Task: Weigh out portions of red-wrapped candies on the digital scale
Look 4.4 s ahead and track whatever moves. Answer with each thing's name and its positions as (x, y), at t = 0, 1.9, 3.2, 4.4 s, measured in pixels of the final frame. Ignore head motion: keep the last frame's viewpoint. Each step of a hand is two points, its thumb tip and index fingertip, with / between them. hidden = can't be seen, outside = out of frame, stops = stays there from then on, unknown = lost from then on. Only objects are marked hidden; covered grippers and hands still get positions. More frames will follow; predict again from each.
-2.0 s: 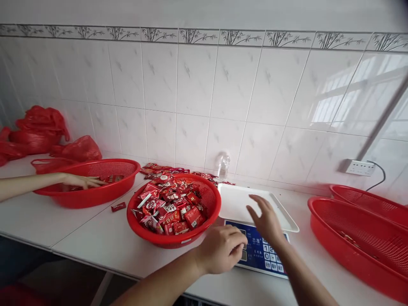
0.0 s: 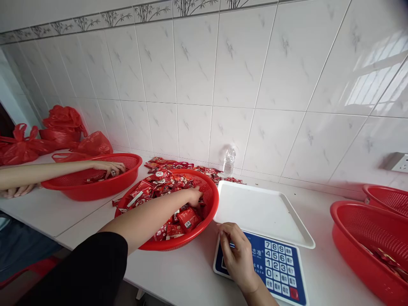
handful of red-wrapped candies: hidden (243, 213) (237, 206) (247, 212)
left hand: (199, 212)/(201, 199) (208, 215)/(204, 206) (242, 189)/(247, 180) (263, 197)/(266, 197)
right hand: (224, 233)/(216, 231) (256, 215)/(252, 210) (249, 220)/(245, 215) (308, 216)/(303, 212)

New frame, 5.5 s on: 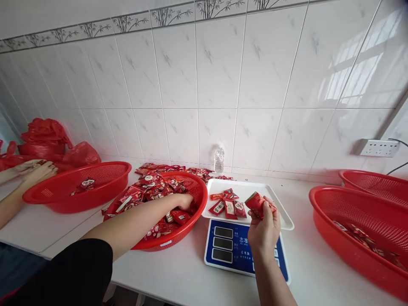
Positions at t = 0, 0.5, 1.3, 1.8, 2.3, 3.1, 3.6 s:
stack of red and gold candy packets: (258, 204) (257, 204) (236, 214) (206, 207) (206, 219) stops
handful of red-wrapped candies: (228, 207) (228, 207) (228, 207) (228, 207) (222, 198) (224, 199) (230, 197)
small orange-red wrapped candies: hidden (206, 179) (219, 195) stops
right hand: (266, 202)/(265, 199) (265, 201)/(264, 198) (239, 216)/(240, 199) (221, 230)/(208, 208) (226, 205)/(223, 202) (218, 196)/(222, 193) (226, 187)/(229, 189)

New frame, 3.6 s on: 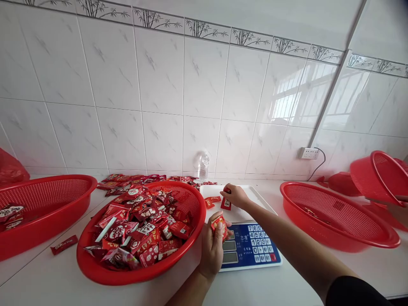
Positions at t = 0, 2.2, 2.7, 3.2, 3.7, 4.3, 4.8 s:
stack of red and gold candy packets: (219, 225) (222, 232) (224, 230) (225, 231) (227, 233) stops
left hand: (221, 222)/(223, 213) (223, 229)/(226, 221) (226, 227)/(229, 219) (227, 227)/(230, 220) (230, 229)/(232, 219) (233, 230)/(235, 221) (231, 231)/(235, 224)

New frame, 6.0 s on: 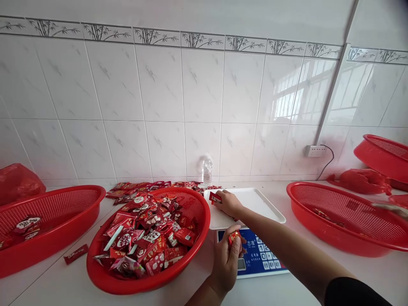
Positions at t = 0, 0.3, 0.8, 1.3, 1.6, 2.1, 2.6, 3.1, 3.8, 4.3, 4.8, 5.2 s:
stack of red and gold candy packets: (236, 241) (236, 241) (235, 241) (238, 238) (239, 237) (239, 238) (238, 242) (238, 241) (241, 242) (241, 231) (260, 219) (267, 219)
handful of red-wrapped candies: (220, 201) (227, 197) (231, 191) (282, 172) (324, 176) (327, 197) hidden hidden hidden hidden hidden hidden
small orange-red wrapped candies: (224, 201) (224, 201) (224, 201) (224, 201) (224, 201) (224, 201) (224, 201) (226, 201) (311, 198) hidden hidden hidden
left hand: (237, 236)/(241, 229) (237, 236)/(242, 229) (237, 236)/(242, 229) (240, 233)/(242, 226) (240, 233)/(243, 226) (242, 235)/(244, 228) (242, 238)/(245, 230) (240, 238)/(244, 229) (244, 242)/(245, 233) (245, 221)/(242, 218) (260, 219)/(259, 227) (262, 213)/(263, 222)
right hand: (215, 203)/(217, 199) (220, 191)/(223, 190) (225, 183)/(228, 185) (274, 162)/(278, 165) (315, 173)/(318, 175) (317, 192)/(320, 190) (247, 196)/(245, 186) (229, 204)/(225, 204) (307, 197)/(304, 190) (245, 224)/(239, 216) (257, 222)/(253, 216) (259, 224)/(253, 233)

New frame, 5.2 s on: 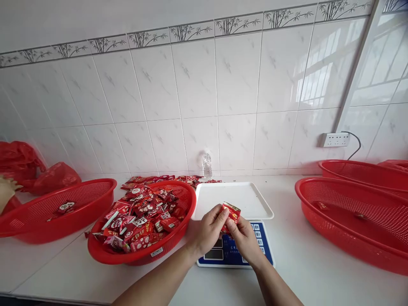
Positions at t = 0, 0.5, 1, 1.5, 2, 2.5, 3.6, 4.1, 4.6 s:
stack of red and gold candy packets: (230, 216) (234, 220) (234, 222) (228, 196) (224, 188) (221, 186) (220, 201) stops
left hand: (228, 210)/(232, 218) (235, 224)/(237, 227) (235, 224)/(238, 232) (231, 195)/(231, 198) (229, 189)/(227, 186) (222, 190)/(223, 184) (183, 207)/(184, 203) (185, 224)/(184, 208) (187, 209)/(188, 206)
right hand: (227, 220)/(223, 227) (233, 216)/(228, 230) (234, 216)/(234, 233) (238, 217)/(230, 228) (235, 218)/(227, 226) (234, 219)/(226, 228) (230, 225)/(223, 233) stops

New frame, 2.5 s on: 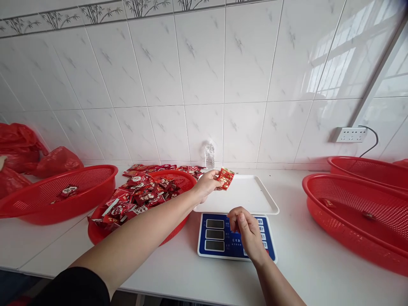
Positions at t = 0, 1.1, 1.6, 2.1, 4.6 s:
stack of red and gold candy packets: (224, 178) (222, 193) stops
left hand: (225, 183)/(227, 176) (184, 197)/(185, 193) (185, 214)/(184, 197) (187, 199)/(189, 197) (182, 215)/(185, 211)
right hand: (238, 213)/(228, 221) (233, 219)/(225, 226) (232, 221)/(224, 225) (233, 219)/(225, 225) (223, 228)/(219, 233)

